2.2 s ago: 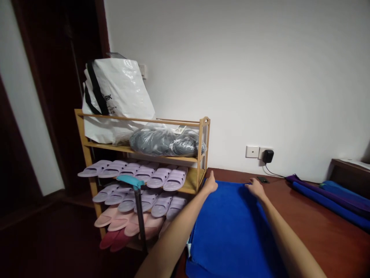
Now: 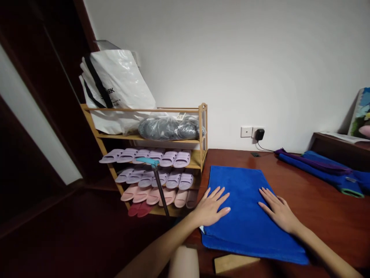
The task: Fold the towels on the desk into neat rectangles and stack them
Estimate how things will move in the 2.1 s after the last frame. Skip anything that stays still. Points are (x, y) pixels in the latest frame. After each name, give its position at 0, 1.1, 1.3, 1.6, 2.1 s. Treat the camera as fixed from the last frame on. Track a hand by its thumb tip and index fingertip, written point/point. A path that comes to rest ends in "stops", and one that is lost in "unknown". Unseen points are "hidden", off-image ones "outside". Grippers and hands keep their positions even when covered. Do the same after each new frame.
blue towel: (244, 208) (240, 196) (240, 197) (241, 199) (230, 171)
left hand: (230, 212)/(231, 196) (230, 233)/(237, 211) (224, 236)/(232, 214) (212, 261)/(216, 225) (215, 194)/(209, 183)
right hand: (261, 206)/(261, 191) (259, 227)/(255, 205) (265, 236)/(260, 213) (286, 276)/(281, 239) (251, 200)/(251, 187)

